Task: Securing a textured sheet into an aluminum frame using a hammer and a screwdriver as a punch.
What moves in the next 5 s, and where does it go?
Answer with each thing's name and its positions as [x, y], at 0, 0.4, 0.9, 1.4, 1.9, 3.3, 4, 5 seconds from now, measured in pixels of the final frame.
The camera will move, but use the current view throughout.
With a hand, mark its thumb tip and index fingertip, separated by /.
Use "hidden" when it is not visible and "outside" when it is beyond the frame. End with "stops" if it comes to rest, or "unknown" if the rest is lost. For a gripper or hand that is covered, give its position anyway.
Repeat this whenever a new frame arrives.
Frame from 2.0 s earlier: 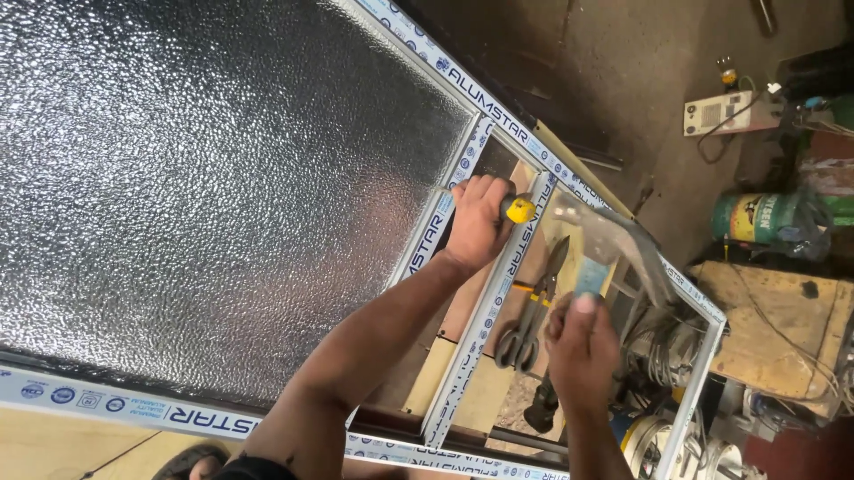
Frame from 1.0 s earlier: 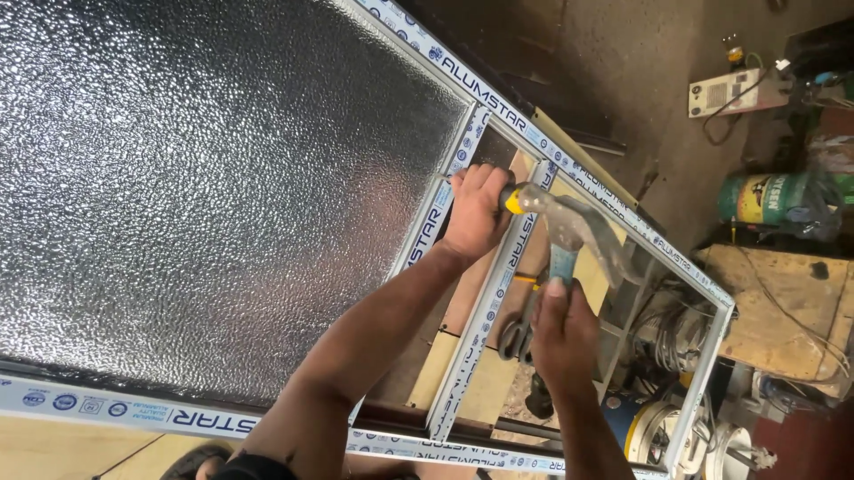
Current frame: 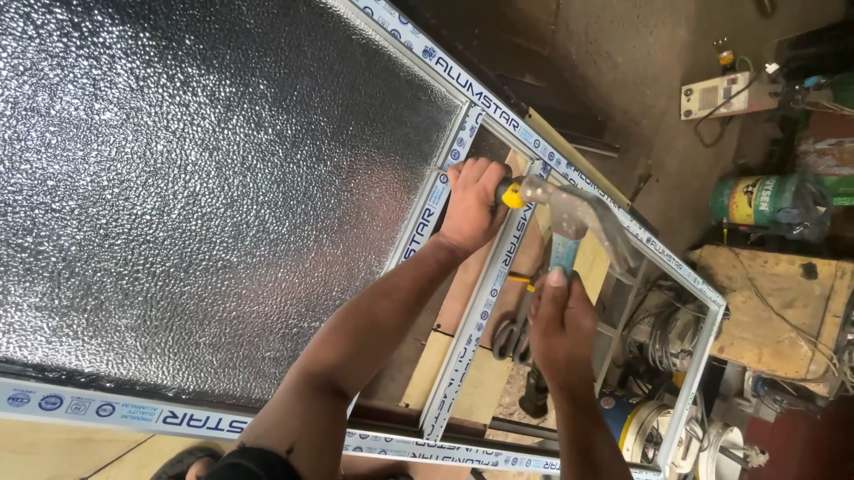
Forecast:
claw hammer with blue handle: [562, 260] [593, 274] [606, 270] [624, 267] [592, 250] [586, 243] [616, 251] [605, 239]
yellow and black screwdriver: [484, 187] [489, 182] [488, 183] [491, 177] [492, 173] [497, 166] [500, 158] [502, 153]
left hand: [518, 193]/[509, 184] [520, 188]/[511, 178] [523, 190]/[513, 181] [524, 180]/[513, 173] [522, 176]/[513, 167] [526, 171]/[521, 160] [531, 161]/[522, 153] [536, 155]/[523, 149]
right hand: [561, 280]/[532, 299] [586, 292]/[548, 294] [602, 288]/[560, 287] [625, 281]/[579, 280] [594, 268]/[554, 279] [584, 259]/[555, 271] [613, 262]/[571, 261] [600, 252]/[559, 261]

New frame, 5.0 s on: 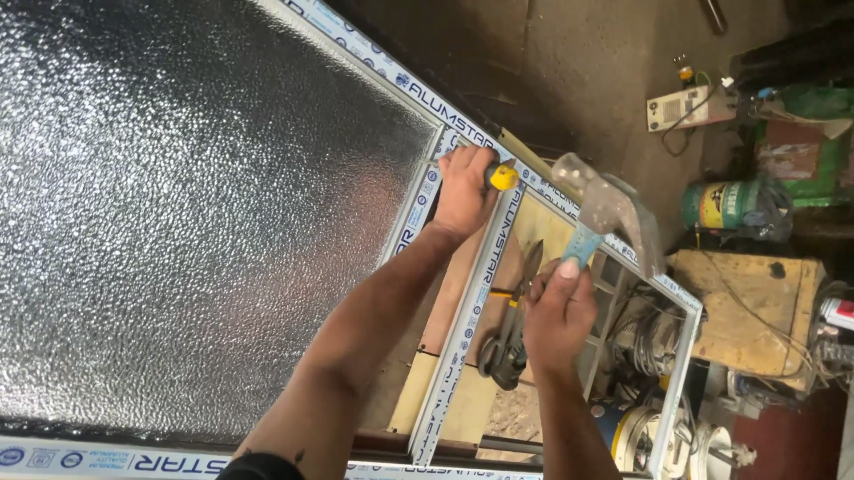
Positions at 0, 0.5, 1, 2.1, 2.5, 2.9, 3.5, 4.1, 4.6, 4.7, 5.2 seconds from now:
claw hammer with blue handle: [578, 253] [583, 248] [579, 247] [569, 241] [551, 236] [584, 241] [593, 229] [604, 230] [556, 206] [564, 205] [596, 214]
yellow and black screwdriver: [476, 172] [479, 168] [480, 164] [483, 164] [479, 160] [482, 166] [494, 147] [491, 144] [489, 139] [489, 138] [488, 149]
left hand: [509, 174]/[496, 167] [507, 173]/[496, 165] [509, 168]/[496, 161] [514, 169]/[502, 158] [511, 166]/[500, 156] [511, 173]/[501, 161] [519, 152]/[514, 139] [518, 148]/[511, 136] [517, 142]/[510, 131] [515, 144]/[507, 133] [516, 156]/[509, 146]
right hand: [573, 267]/[535, 277] [578, 264]/[539, 269] [570, 263]/[536, 271] [571, 253]/[533, 275] [547, 245]/[523, 271] [584, 255]/[545, 267] [597, 233]/[556, 251] [612, 236]/[567, 252] [556, 208]/[530, 234] [567, 204]/[538, 231] [602, 213]/[561, 234]

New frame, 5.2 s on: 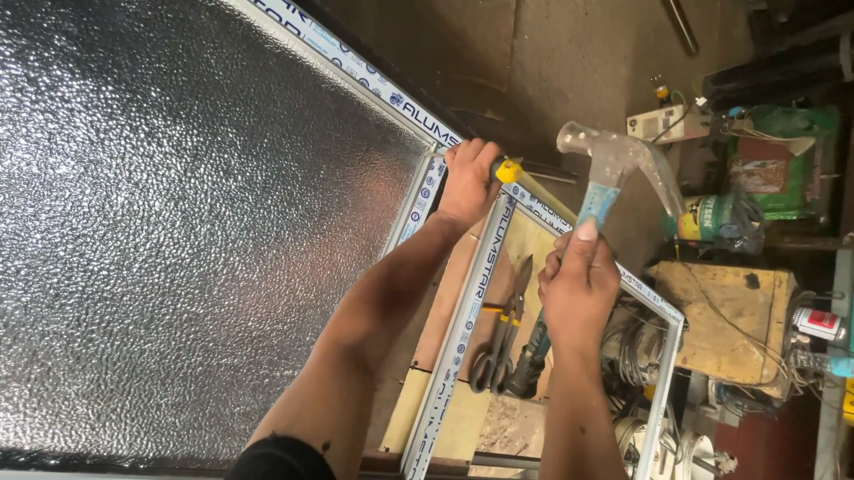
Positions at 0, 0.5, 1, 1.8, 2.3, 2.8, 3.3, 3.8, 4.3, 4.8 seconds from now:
claw hammer with blue handle: [587, 229] [558, 227] [590, 228] [569, 229] [600, 239] [561, 250] [498, 353] [426, 332] [418, 330] [449, 346]
yellow and black screwdriver: [480, 164] [484, 162] [481, 162] [478, 153] [479, 161] [476, 152] [252, 266] outside outside outside
left hand: [508, 172]/[501, 161] [510, 169]/[503, 157] [507, 170]/[500, 158] [506, 158]/[497, 145] [507, 168]/[499, 154] [507, 160]/[495, 144] [302, 272]/[329, 220] outside/[309, 450] outside outside
right hand: [593, 229]/[554, 248] [558, 230]/[531, 247] [598, 227]/[557, 244] [573, 230]/[539, 252] [607, 237]/[564, 256] [564, 249]/[537, 278] [494, 361]/[492, 362] [415, 316]/[426, 310] [412, 325]/[403, 312] [439, 330]/[439, 346]

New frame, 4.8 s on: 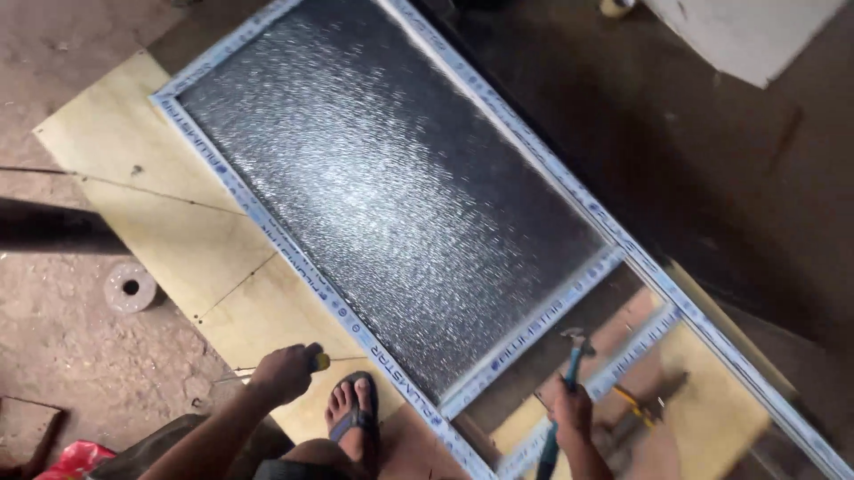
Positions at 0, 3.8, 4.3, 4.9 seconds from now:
claw hammer with blue handle: [564, 393] hidden outside outside
yellow and black screwdriver: [280, 369] hidden hidden outside

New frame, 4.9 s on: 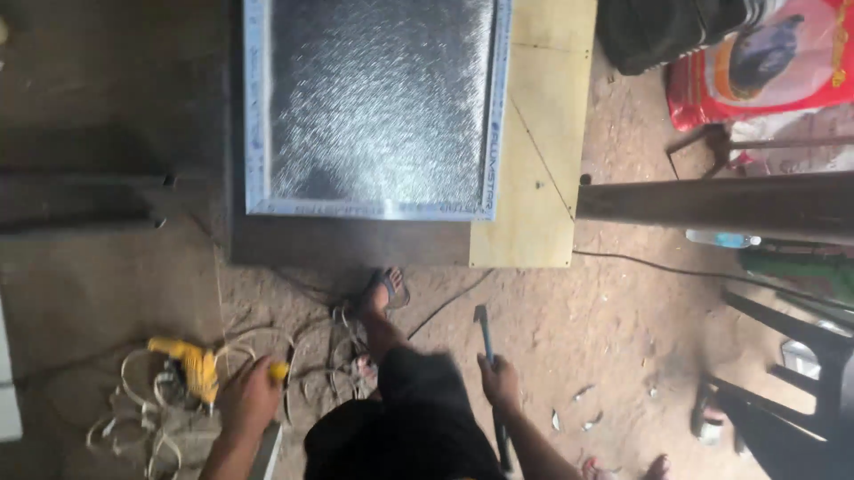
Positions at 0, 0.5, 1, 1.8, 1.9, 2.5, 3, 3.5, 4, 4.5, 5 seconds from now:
claw hammer with blue handle: [492, 380] [454, 344] [426, 338] [495, 279] [505, 269] [507, 250] stops
yellow and black screwdriver: [259, 380] [360, 225] [365, 210] [438, 229] [431, 221] [435, 253] [410, 237] [397, 210] [396, 208] [390, 200] [387, 211]
left hand: [280, 383]/[277, 363] [367, 231]/[381, 206] [382, 229]/[390, 222] [423, 253]/[444, 251] [420, 241]/[437, 246] [429, 281]/[434, 275] [366, 226]/[377, 188] [362, 221]/[381, 195] stops
right hand: [480, 359]/[484, 376] [446, 332]/[448, 348] [425, 324]/[419, 338] [493, 270]/[499, 275] [505, 258]/[514, 264] [442, 249]/[424, 255] [410, 249]/[415, 257] [397, 212]/[399, 221] [394, 212]/[396, 218] [390, 205]/[389, 212] [384, 212]/[386, 219]

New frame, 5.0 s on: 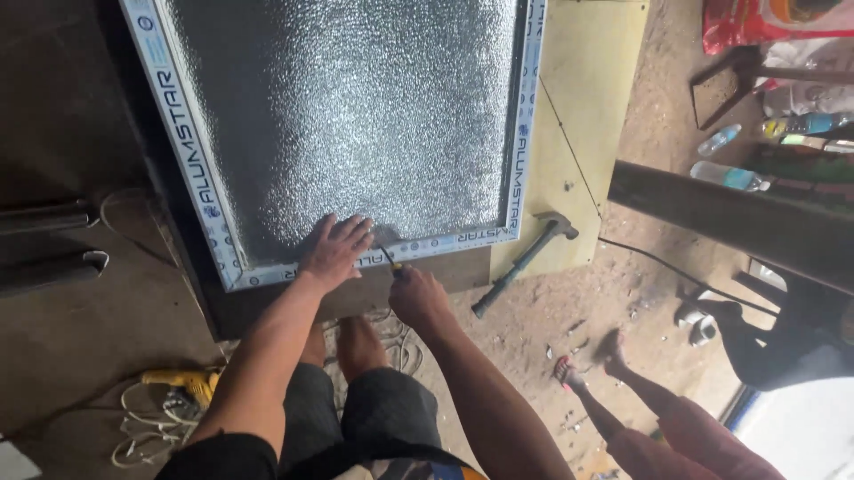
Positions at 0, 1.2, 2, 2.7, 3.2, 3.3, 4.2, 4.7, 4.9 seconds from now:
yellow and black screwdriver: [396, 269] [386, 259] [384, 261] [379, 262] [381, 266] [372, 260] [372, 273] [369, 277] [365, 267]
left hand: [357, 266]/[373, 231] [354, 268]/[370, 229] [334, 266]/[349, 225] [330, 258]/[348, 228] [330, 261]/[350, 228] [332, 264]/[350, 228] stops
right hand: [395, 277]/[395, 275] [390, 274]/[388, 276] [384, 273]/[386, 271] [380, 269]/[383, 270] [377, 274]/[379, 272] [373, 273]/[374, 272] [367, 272]/[368, 270] stops

